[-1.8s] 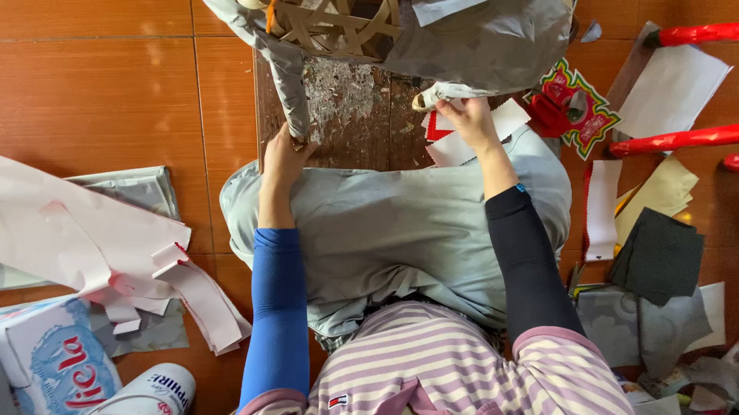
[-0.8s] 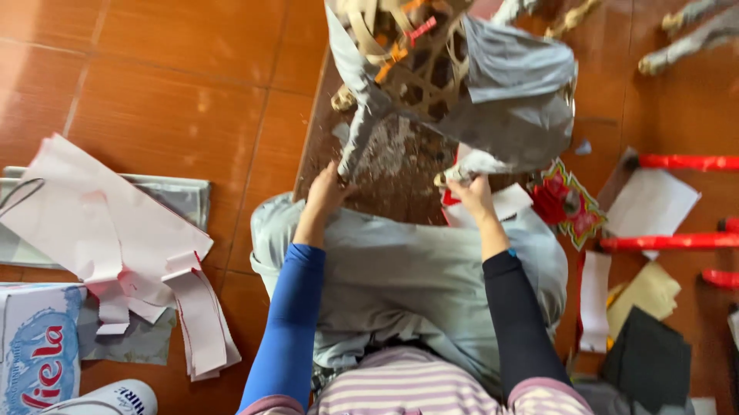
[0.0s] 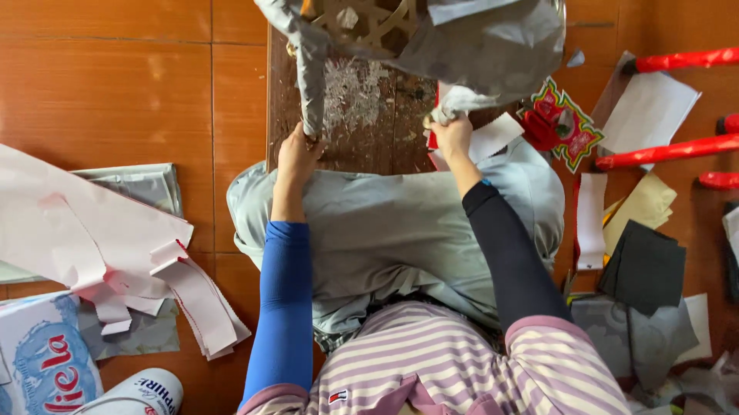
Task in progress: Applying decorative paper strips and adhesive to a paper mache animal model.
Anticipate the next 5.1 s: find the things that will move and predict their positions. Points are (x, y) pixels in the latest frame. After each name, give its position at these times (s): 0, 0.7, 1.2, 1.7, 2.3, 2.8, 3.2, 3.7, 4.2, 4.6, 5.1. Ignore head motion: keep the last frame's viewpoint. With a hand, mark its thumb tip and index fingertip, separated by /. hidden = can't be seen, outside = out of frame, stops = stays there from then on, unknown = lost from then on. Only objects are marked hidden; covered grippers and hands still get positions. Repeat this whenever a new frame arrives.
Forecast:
gray paper mache animal model: (450, 37) outside (144, 83) stops
white-backed red paper strip: (202, 302) (202, 302) (202, 302) (202, 302) (167, 286) (179, 294) (244, 294) (221, 252) stops
white-backed red paper strip: hidden hidden hidden hidden hidden hidden (105, 338) (105, 338) (93, 311) (318, 178) (370, 208)
white-backed red paper strip: hidden hidden hidden hidden hidden hidden hidden hidden (136, 283) (328, 177) (369, 211)
left hand: (328, 142)/(312, 130) (192, 184)/(141, 179) (182, 261)/(170, 258) (200, 255)/(148, 264) (177, 275)/(148, 291) (196, 300)/(183, 294) (215, 276)/(215, 273) (171, 285)/(167, 271) (87, 320)/(70, 320) (312, 276)/(311, 255) (359, 212)/(351, 180)
right hand: (428, 122)/(439, 115) (320, 157)/(320, 126) (317, 166)/(303, 167) (342, 207)/(337, 211) (339, 205)/(335, 210) (338, 204)/(334, 209) (338, 205)/(334, 210) (337, 207)/(332, 211) (308, 253)/(304, 273) (325, 195)/(327, 163) (388, 205)/(400, 169)

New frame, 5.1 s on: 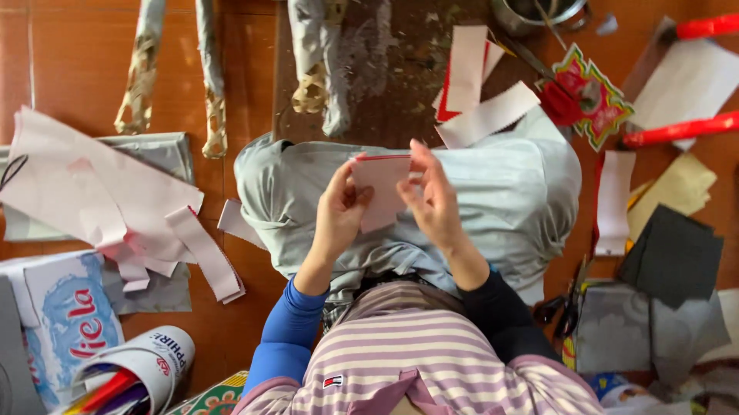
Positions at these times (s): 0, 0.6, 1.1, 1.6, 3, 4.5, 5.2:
white-backed red paper strip: (381, 187) (477, 182) (625, 285) (460, 217) stops
white-backed red paper strip: (381, 189) (453, 184) (650, 285) (460, 217) stops
black paper sheet: (672, 256) (672, 256) (672, 256) (736, 232) (418, 130) (400, 126) (386, 100)
left hand: (370, 191)/(362, 156) (376, 209)/(376, 193) (381, 239)/(399, 218) (347, 177)/(349, 167) (392, 144)/(393, 141) (349, 126)/(371, 118) (388, 127)/(379, 113)
right hand: (400, 184)/(414, 145) (509, 168)/(509, 163) outside (636, 250)/(649, 251) (389, 188)/(392, 178) (462, 111)/(466, 105) (403, 99)/(414, 97)

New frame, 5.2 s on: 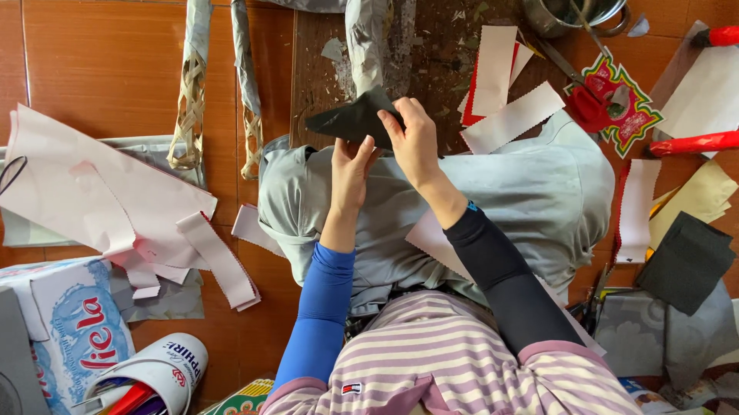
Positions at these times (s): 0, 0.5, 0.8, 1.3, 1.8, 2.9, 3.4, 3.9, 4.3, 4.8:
gray paper mache animal model: (365, 23) (362, 27) (365, 25) (363, 32) (357, 40) (366, 31) (369, 34) (360, 31) (353, 41) (362, 39)
black paper sheet: (356, 121) (358, 132) (350, 133) (361, 134) (378, 142) (399, 132) (384, 129) (380, 136) (377, 128) (382, 129)
left hand: (369, 138)/(360, 124) (359, 125)/(352, 116) (349, 129)/(336, 116) (353, 112)/(334, 104) (378, 113)/(367, 86) (394, 111)/(386, 94) (374, 98)/(390, 89) (384, 105)/(383, 93) stops
right hand: (381, 112)/(393, 110) (370, 118)/(381, 118) (369, 119)/(380, 117) (373, 110)/(384, 112) (379, 113)/(386, 109) (408, 130)/(395, 121) (387, 90)/(406, 65) (351, 53)/(385, 7) (388, 150)/(417, 84) (391, 136)/(396, 78)

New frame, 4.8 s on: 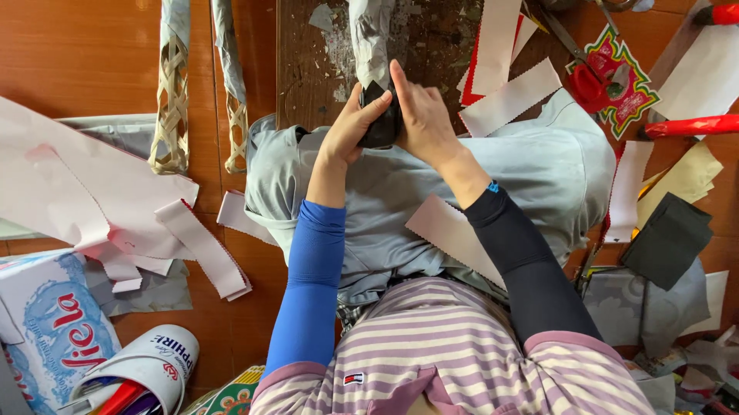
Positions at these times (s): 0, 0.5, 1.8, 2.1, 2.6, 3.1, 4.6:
gray paper mache animal model: (369, 21) (365, 22) (369, 2) outside outside outside outside
white-backed red paper strip: (450, 234) (450, 234) (450, 234) (450, 234) (450, 234) (443, 177) (539, 7)
black paper sheet: (381, 119) (383, 113) (377, 115) (365, 121) (343, 113) (344, 109) (366, 124)
left hand: (386, 93)/(383, 78) (385, 94)/(382, 77) (382, 97)/(380, 76) (381, 116)/(376, 90) (350, 114)/(335, 80) (351, 110)/(341, 88) (382, 110)/(380, 87)
right hand: (390, 126)/(400, 65) (394, 142)/(418, 94) (374, 98)/(397, 116) (360, 96)/(381, 115) (432, 204)/(433, 176) (457, 176)/(453, 166) outside

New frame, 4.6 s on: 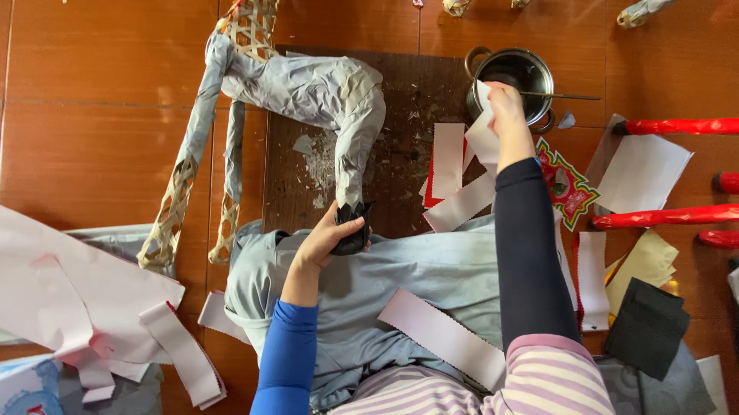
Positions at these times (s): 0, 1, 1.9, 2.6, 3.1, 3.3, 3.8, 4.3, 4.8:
gray paper mache animal model: (312, 90) (368, 143) (368, 143) (368, 143) (368, 151) (368, 150) (368, 137) (369, 142) (371, 125)
white-backed red paper strip: (485, 133) (428, 238) (433, 220) (439, 217) (438, 218) (438, 221) (435, 218) (425, 214) (373, 213)
black paper sheet: (351, 228) (363, 236) (363, 236) (363, 236) (370, 237) (373, 238) (375, 236) (373, 232) (370, 242)
left hand: (362, 221)/(360, 200) (303, 193)/(332, 199) (340, 201)/(348, 202) (340, 210)/(365, 206) (375, 219)/(368, 206) (379, 220)/(368, 205) (380, 220)/(369, 206) (345, 206)/(380, 211) (338, 215)/(311, 193)
right hand: (493, 93)/(484, 85) (357, 241)/(343, 234) (398, 225)/(398, 217) (396, 222)/(394, 215) (394, 223)/(391, 219) (396, 224)/(395, 216) (401, 227)/(387, 225) (360, 196)/(359, 196) (368, 205)/(361, 203)

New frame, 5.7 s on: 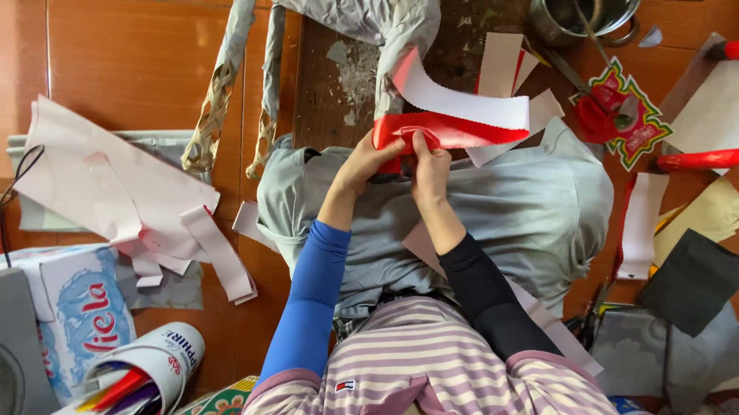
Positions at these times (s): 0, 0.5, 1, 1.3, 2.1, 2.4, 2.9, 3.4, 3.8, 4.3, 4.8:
gray paper mache animal model: (375, 17) (376, 13) (357, 5) outside (359, 16) (366, 17) (371, 13) (335, 8) outside outside outside
white-backed red paper strip: (439, 129) (404, 116) (392, 147) (358, 108) (408, 128) (392, 142) (390, 130) (416, 115) (403, 93) (425, 84) (404, 102)
black paper sheet: (388, 176) (385, 178) (391, 180) (379, 174) (383, 192) (384, 193) (393, 192) (381, 197) (375, 184) (389, 176) (402, 174)
left hand: (403, 142)/(402, 129) (403, 149)/(397, 130) (392, 137)/(358, 106) (335, 62)/(302, 33) (405, 141)/(377, 112) (406, 146)/(377, 106) (352, 78)/(293, 49) (402, 114)/(359, 66) (381, 98)/(396, 90) (404, 103)/(405, 94) (419, 103)/(386, 68)
right hand: (419, 131)/(410, 129) (418, 135)/(407, 135) (382, 127)/(376, 126) (383, 125)/(387, 109) (414, 144)/(411, 156) (384, 107)/(389, 115) (396, 103)/(387, 103) (439, 107)/(424, 99) (454, 75)/(447, 57) (508, 69)/(499, 62) (412, 86)/(417, 63)

